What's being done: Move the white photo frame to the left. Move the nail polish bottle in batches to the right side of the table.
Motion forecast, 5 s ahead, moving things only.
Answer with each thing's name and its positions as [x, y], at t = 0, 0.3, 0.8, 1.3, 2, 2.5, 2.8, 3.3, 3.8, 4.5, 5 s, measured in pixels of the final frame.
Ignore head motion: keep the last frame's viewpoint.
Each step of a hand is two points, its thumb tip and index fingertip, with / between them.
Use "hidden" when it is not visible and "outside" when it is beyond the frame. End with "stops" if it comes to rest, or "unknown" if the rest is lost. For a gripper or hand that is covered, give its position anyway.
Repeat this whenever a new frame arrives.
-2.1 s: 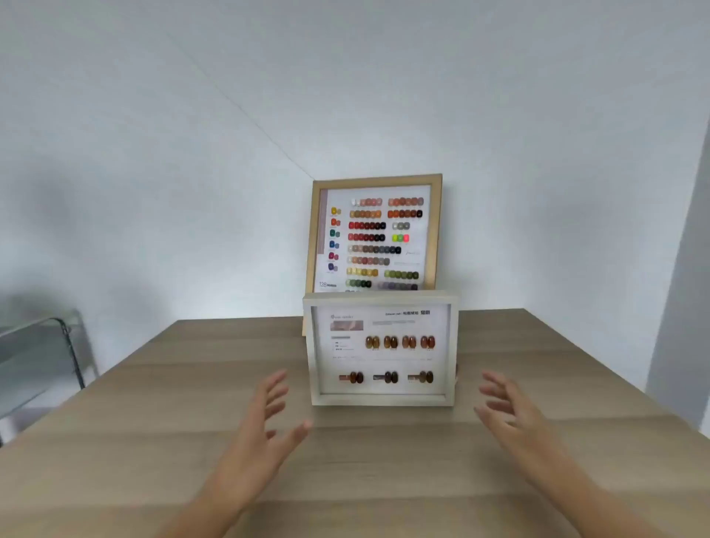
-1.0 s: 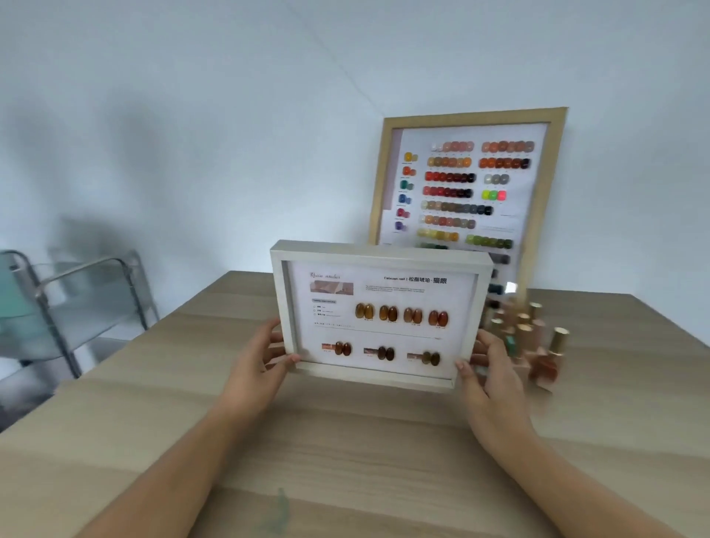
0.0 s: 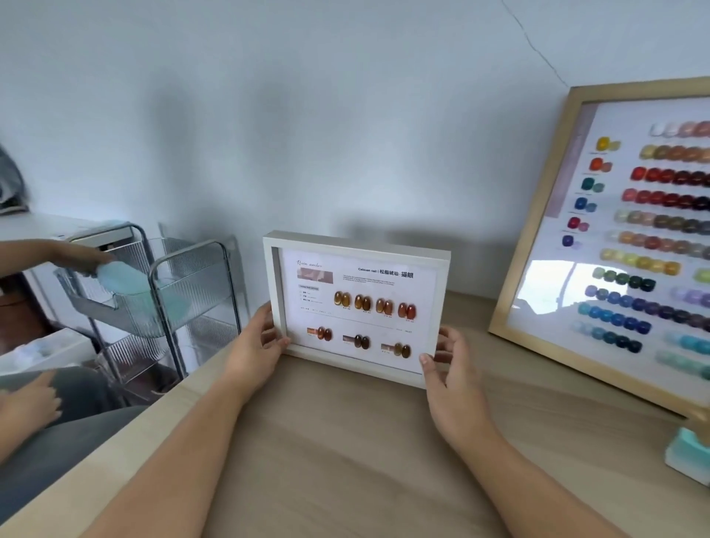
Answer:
left hand: [289, 339]/[280, 302] [311, 365]/[287, 330] [663, 464]/[642, 412] outside outside outside outside outside outside outside outside
right hand: [421, 355]/[432, 327] [466, 392]/[475, 363] outside outside outside outside outside outside outside outside outside

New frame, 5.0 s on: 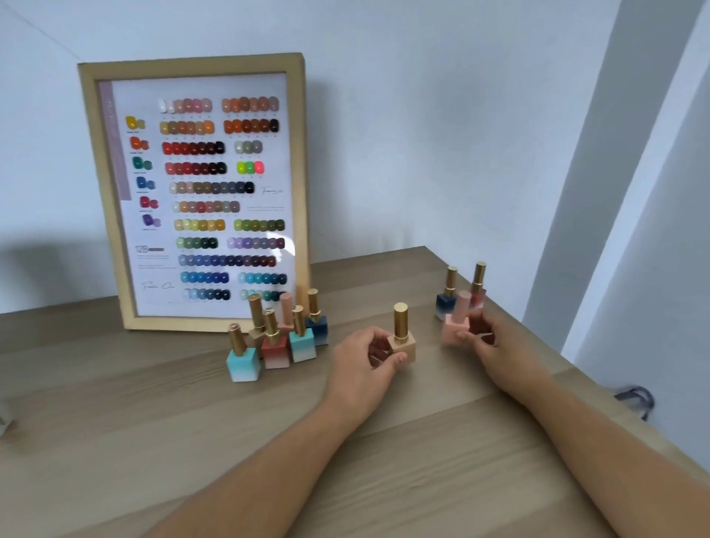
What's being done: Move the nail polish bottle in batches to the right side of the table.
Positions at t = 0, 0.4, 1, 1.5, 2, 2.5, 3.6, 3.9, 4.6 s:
beige nail polish bottle: [402, 342] [460, 311] stops
pink nail polish bottle: [457, 325] [494, 306] stops
turquoise nail polish bottle: [243, 361] [243, 361] [243, 361] [243, 361] [242, 361] [273, 381] [428, 315] stops
turquoise nail polish bottle: [302, 341] [302, 341] [302, 341] [302, 341] [297, 343] [341, 350] [499, 327] stops
left hand: [405, 355]/[401, 339] [465, 323]/[458, 317] [452, 336]/[440, 316] [298, 385]/[291, 370] [246, 370]/[239, 344] [276, 394]/[272, 371] [431, 323]/[422, 300] [411, 352]/[403, 329] [279, 364]/[262, 326]
right hand: [457, 332]/[453, 320] [496, 313]/[494, 303] [494, 315]/[505, 302] [350, 364]/[350, 345] [301, 348]/[299, 326] [343, 353]/[343, 335] [498, 329]/[506, 309] [487, 339]/[498, 333] [320, 338]/[323, 303]

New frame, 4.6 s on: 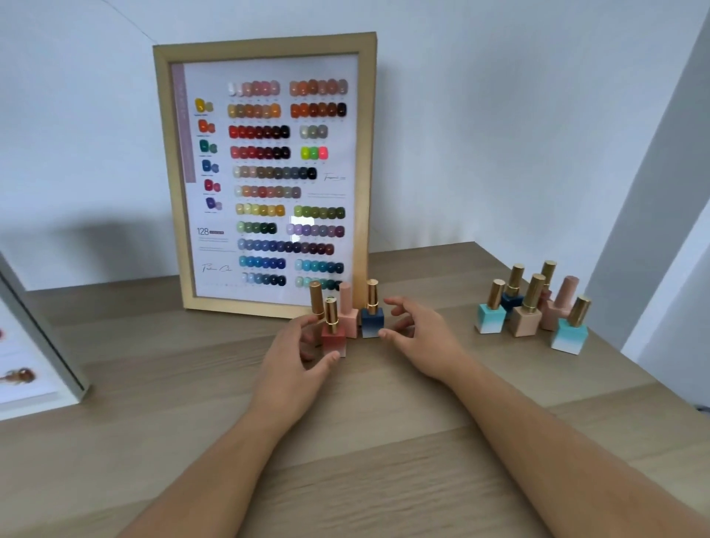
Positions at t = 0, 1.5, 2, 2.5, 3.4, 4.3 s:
red nail polish bottle: [333, 336] [540, 332] stops
dark blue nail polish bottle: [373, 316] [608, 341] [600, 346] stops
beige nail polish bottle: [317, 310] [317, 310] [317, 310] [317, 310] [320, 320] [502, 335]
pink nail polish bottle: [347, 317] [347, 317] [347, 317] [347, 317] [348, 321] [567, 356]
left hand: [340, 352]/[323, 314] [543, 339]/[544, 328] [533, 350]/[520, 324] [394, 355]/[390, 347] [320, 327]/[315, 312] [501, 343]/[497, 328]
right hand: [378, 329]/[381, 294] [609, 347]/[608, 335] [605, 357]/[610, 332] [476, 362]/[481, 353] [349, 317]/[353, 310] [564, 357]/[567, 343]

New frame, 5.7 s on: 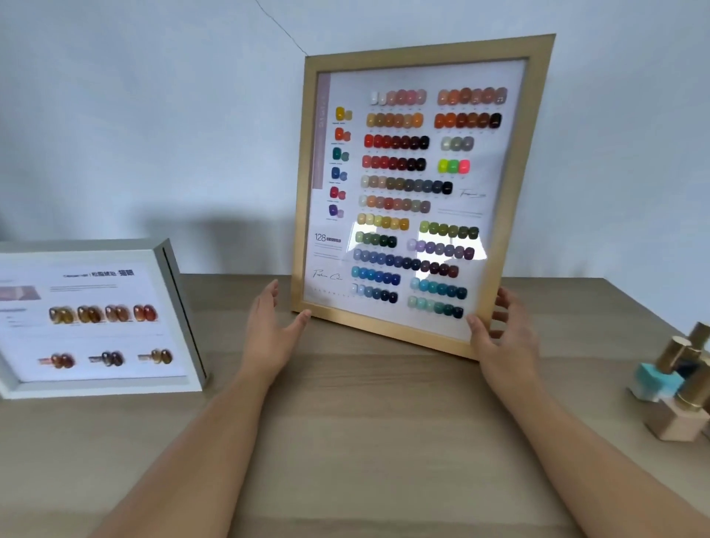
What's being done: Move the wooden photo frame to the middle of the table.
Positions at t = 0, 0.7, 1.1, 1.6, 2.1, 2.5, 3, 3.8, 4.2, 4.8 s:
wooden photo frame with color chart: [408, 197] [405, 184] [399, 177] [391, 188] [388, 187] stops
left hand: [308, 311]/[275, 280] [298, 298]/[294, 274] [303, 291]/[291, 267] [306, 288]/[299, 266] [309, 281]/[295, 253] [304, 284]/[294, 249] [304, 283]/[291, 244] [304, 281]/[292, 240] [306, 283]/[293, 248] [308, 286]/[291, 251]
right hand: [468, 312]/[492, 285] [481, 303]/[496, 279] [476, 287]/[491, 266] [468, 276]/[480, 259] [471, 274]/[482, 252] [472, 280]/[478, 251] [467, 283]/[478, 248] [470, 278]/[477, 250] [464, 281]/[476, 254] [462, 282]/[480, 255]

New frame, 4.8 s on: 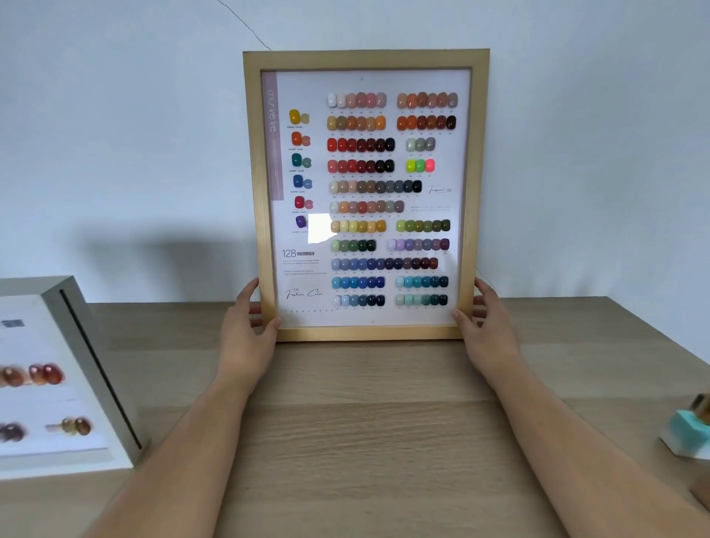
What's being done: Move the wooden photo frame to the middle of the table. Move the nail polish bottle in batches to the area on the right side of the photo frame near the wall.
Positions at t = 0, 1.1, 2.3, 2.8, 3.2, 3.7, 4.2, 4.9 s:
wooden photo frame with color chart: [367, 197] [339, 203] stops
dark blue nail polish bottle: hidden outside outside [659, 323] [640, 329] [633, 330] [632, 329] [623, 314]
dark blue nail polish bottle: hidden outside outside outside [679, 333] [663, 334] [654, 331] [646, 316]
left hand: [277, 317]/[256, 277] [704, 497]/outside outside [654, 290]/[651, 283] [641, 297]/[638, 286] [620, 336]/[614, 313] [618, 333]/[608, 315] [607, 319]/[592, 307]
right hand: [453, 308]/[472, 276] outside outside outside/[701, 286] [671, 304]/[663, 293] [661, 337]/[646, 314] [650, 334]/[645, 312] [662, 324]/[658, 310]

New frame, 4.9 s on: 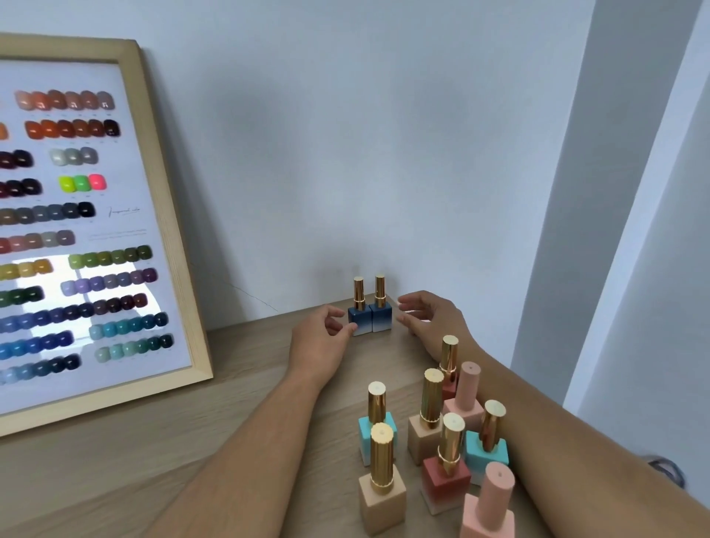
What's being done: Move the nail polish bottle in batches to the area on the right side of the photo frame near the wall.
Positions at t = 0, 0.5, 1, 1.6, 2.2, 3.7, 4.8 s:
beige nail polish bottle: [427, 429] [427, 429] [427, 429] [425, 428] [402, 322] [386, 319] [381, 307]
beige nail polish bottle: [382, 491] [382, 491] [382, 491] [358, 488] [349, 354] [364, 322] [361, 310]
left hand: [354, 320]/[345, 309] [326, 400]/[326, 393] [361, 510]/[358, 477] [362, 491]/[358, 454] [353, 356]/[346, 337] [371, 325]/[348, 312] [358, 327]/[339, 318]
right hand: [398, 314]/[397, 300] [492, 362]/[486, 365] [522, 440]/[517, 444] [420, 387]/[419, 374] [404, 284]/[402, 284] [391, 324]/[391, 305] [412, 319]/[413, 308]

